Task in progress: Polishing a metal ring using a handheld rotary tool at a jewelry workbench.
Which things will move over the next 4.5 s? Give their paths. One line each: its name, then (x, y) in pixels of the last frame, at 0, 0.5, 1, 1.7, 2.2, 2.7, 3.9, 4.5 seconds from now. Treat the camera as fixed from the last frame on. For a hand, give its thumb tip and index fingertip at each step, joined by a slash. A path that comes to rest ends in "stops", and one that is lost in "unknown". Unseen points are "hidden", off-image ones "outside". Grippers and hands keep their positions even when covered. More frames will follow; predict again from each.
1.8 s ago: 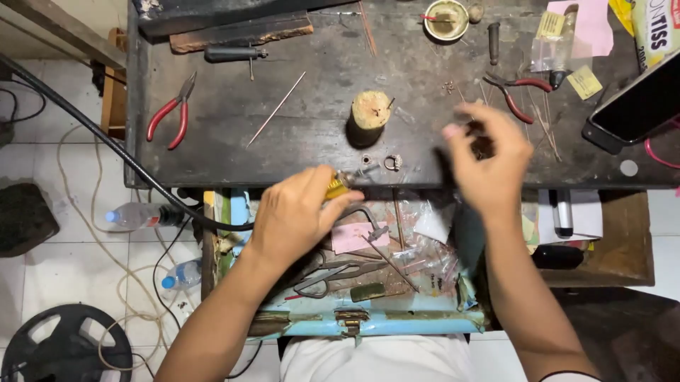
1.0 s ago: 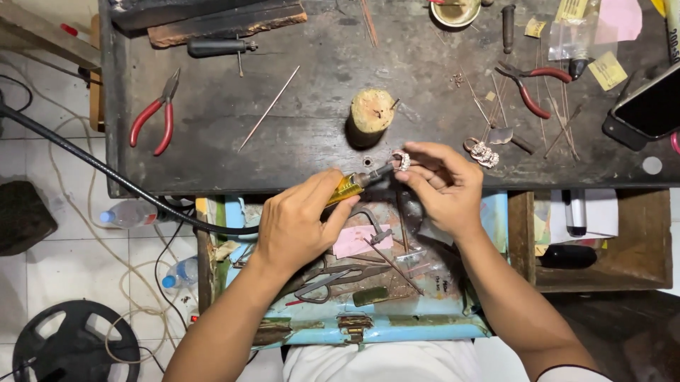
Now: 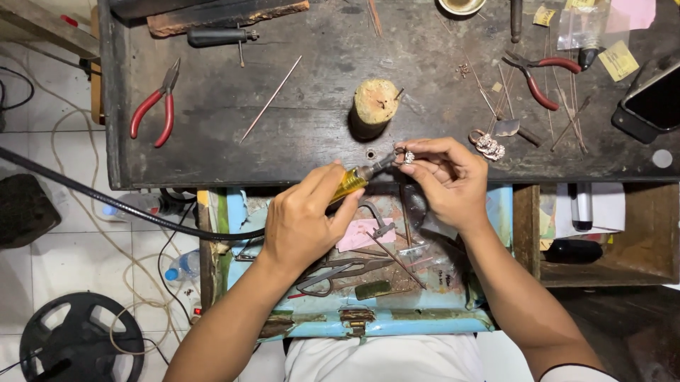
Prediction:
left hand: (360, 191)/(347, 174) (362, 195)/(349, 178) (359, 192)/(344, 177) (357, 191)/(341, 179) (357, 195)/(342, 182) (357, 194)/(341, 184) stops
right hand: (406, 165)/(413, 146) (405, 165)/(413, 147) (406, 164)/(411, 146) (405, 164)/(404, 148) (402, 170)/(405, 141) (400, 169)/(401, 149) (400, 166)/(398, 150) (400, 172)/(402, 142)

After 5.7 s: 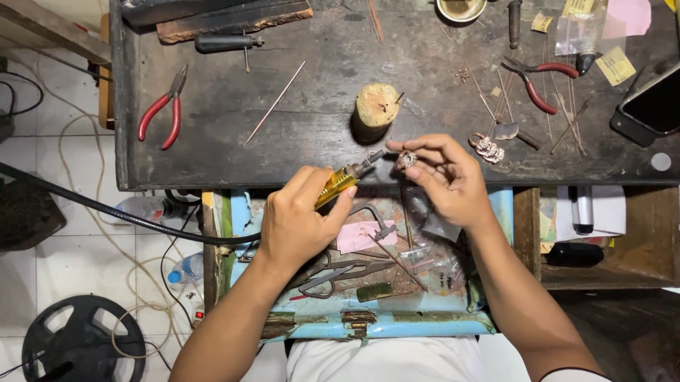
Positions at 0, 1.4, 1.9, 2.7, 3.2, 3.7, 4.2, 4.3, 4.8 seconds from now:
gold rotary tool handpiece: (336, 184) (356, 179) stops
right hand: (407, 165)/(406, 140) (402, 161)/(414, 160) stops

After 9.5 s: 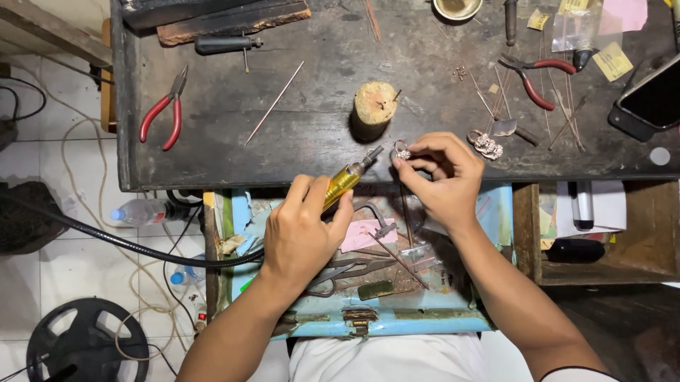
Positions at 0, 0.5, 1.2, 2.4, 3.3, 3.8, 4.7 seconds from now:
gold rotary tool handpiece: (341, 184) (344, 186) (351, 182) stops

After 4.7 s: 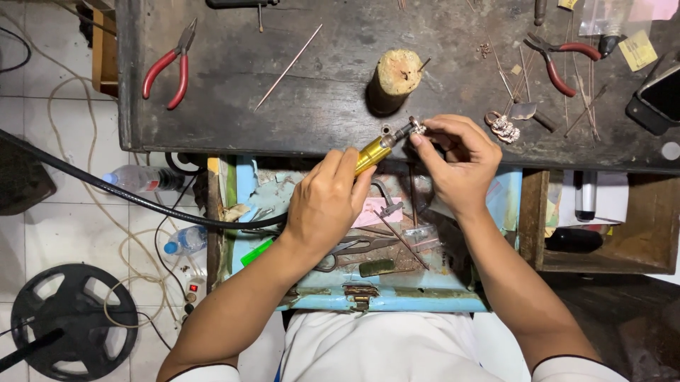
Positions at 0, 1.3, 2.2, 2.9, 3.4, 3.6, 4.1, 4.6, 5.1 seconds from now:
right hand: (415, 133)/(431, 120) (411, 133)/(422, 128) (411, 135)/(420, 130) (410, 135)/(418, 130) (410, 136)/(419, 131) (409, 136)/(418, 131) (417, 131)/(426, 122) (410, 136)/(418, 130) (409, 137)/(417, 132)

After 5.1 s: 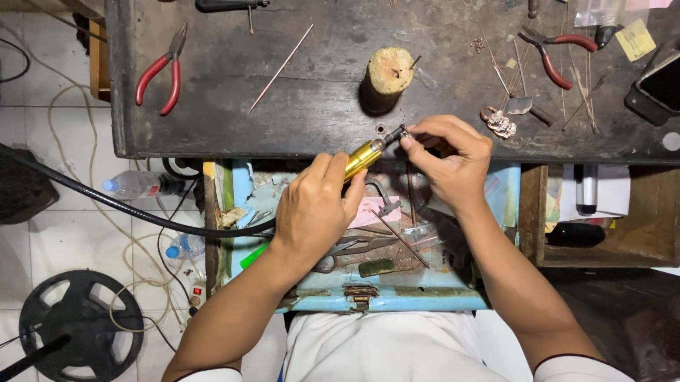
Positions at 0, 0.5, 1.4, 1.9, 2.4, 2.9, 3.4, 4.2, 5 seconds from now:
gold rotary tool handpiece: (361, 158) (346, 152) (358, 158) (366, 153) stops
ornate metal ring: (404, 132) (414, 129) (424, 116) (414, 125) stops
left hand: (362, 173)/(346, 163) (348, 168)/(332, 155) (362, 172)/(346, 161) (368, 170)/(351, 157) stops
right hand: (402, 135)/(410, 130) (426, 122)/(423, 118) (423, 125)/(432, 105) (411, 128)/(424, 113) (406, 131)/(418, 117) (405, 133)/(416, 121) stops

